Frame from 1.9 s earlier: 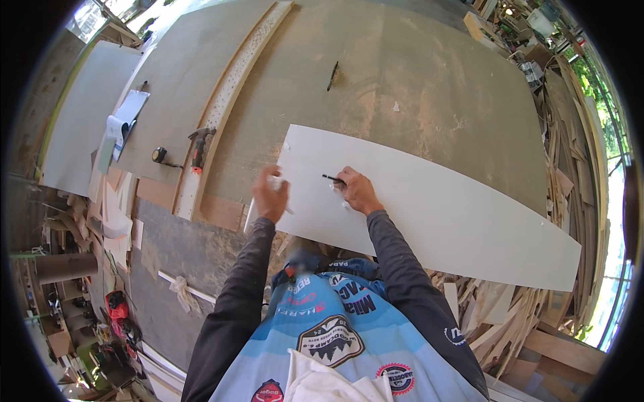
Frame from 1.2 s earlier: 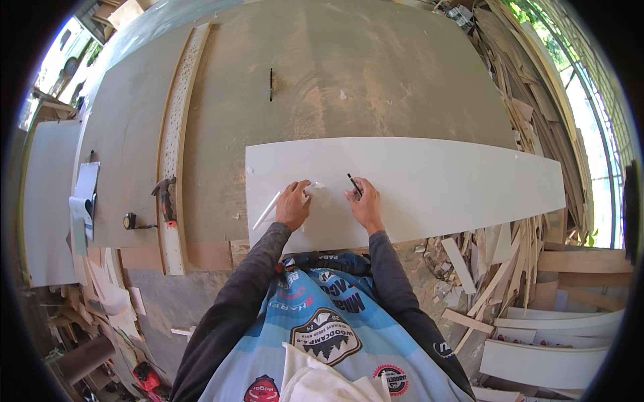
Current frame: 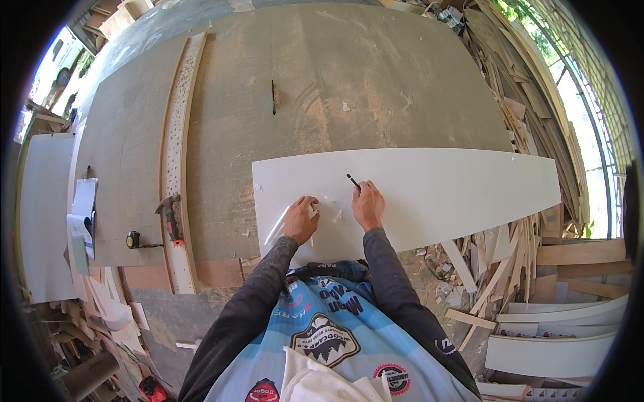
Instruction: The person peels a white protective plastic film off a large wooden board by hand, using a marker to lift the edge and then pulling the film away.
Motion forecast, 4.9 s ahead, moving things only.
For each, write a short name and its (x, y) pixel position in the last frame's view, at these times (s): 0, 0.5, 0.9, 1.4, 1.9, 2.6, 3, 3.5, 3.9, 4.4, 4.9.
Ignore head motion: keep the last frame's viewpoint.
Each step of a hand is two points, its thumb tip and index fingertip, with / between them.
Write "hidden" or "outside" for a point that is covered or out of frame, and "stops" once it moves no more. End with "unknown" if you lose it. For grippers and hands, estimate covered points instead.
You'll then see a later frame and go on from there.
black marker pen: (354, 183) (350, 205) (359, 189) (326, 194) (317, 191) (308, 197) (307, 188) (333, 208) (325, 209) (248, 214) (341, 156)
crumpled bunch of white plastic film: (297, 213) (306, 213) (295, 207) (278, 209) (292, 208) (285, 216) (286, 210) (255, 205) (203, 212) (240, 224) (238, 232)
left hand: (318, 213)/(316, 203) (332, 220)/(333, 205) (313, 197)/(312, 194) (294, 202)/(293, 197) (308, 204)/(304, 200) (300, 212)/(294, 207) (303, 207)/(298, 203) (258, 200)/(253, 201) (198, 207)/(197, 206) (236, 211)/(244, 216) (265, 207)/(256, 216)
right hand: (355, 191)/(359, 187) (347, 209)/(352, 208) (352, 195)/(352, 195) (326, 201)/(333, 198) (315, 200)/(317, 197) (310, 204)/(313, 202) (308, 195)/(310, 191) (329, 219)/(339, 214) (324, 216)/(328, 213) (248, 218)/(247, 217) (338, 160)/(339, 160)

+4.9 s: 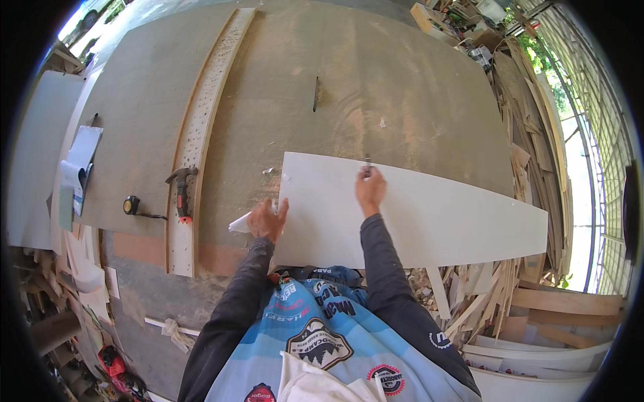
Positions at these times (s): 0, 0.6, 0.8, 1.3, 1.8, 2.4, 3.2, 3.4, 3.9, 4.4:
black marker pen: (367, 169) (387, 173) (386, 171) (383, 170) (385, 169) (385, 165) (389, 164) (390, 165) (435, 157) (302, 190)
crumpled bunch of white plastic film: (250, 220) (255, 217) (254, 218) (253, 218) (253, 217) (253, 217) (254, 217) (251, 217) (252, 218) (270, 210)
left hand: (284, 201)/(271, 208) (287, 203)/(278, 209) (288, 203)/(278, 208) (286, 203)/(277, 207) (286, 202)/(276, 207) (287, 202)/(277, 205) (287, 202)/(276, 205) (285, 201)/(275, 206) (286, 201)/(275, 205) (300, 210)/(299, 191)
right hand: (364, 172)/(364, 171) (393, 174)/(393, 172) (393, 172)/(394, 171) (391, 173)/(392, 172) (391, 172)/(394, 172) (388, 170)/(393, 169) (390, 169)/(394, 167) (388, 169)/(391, 168) (429, 161)/(430, 162) (299, 201)/(301, 200)

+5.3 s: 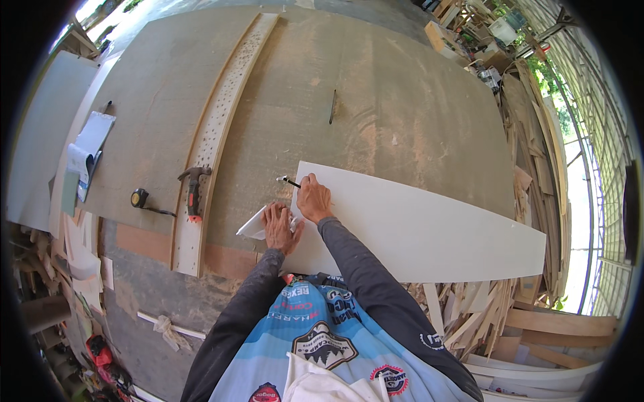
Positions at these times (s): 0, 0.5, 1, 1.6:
black marker pen: (293, 183) (335, 154) (419, 175) (398, 207)
crumpled bunch of white plastic film: (260, 224) (260, 228) (258, 235) (319, 211)
strip of white plastic film: (305, 172) (320, 170) (383, 173) (388, 212)
left hand: (301, 222)/(289, 216) (300, 217)/(289, 214) (293, 216)/(284, 216) (362, 237)/(360, 198)
right hand: (298, 189)/(304, 186) (331, 159)/(338, 159) (412, 175)/(412, 181) (393, 213)/(389, 216)

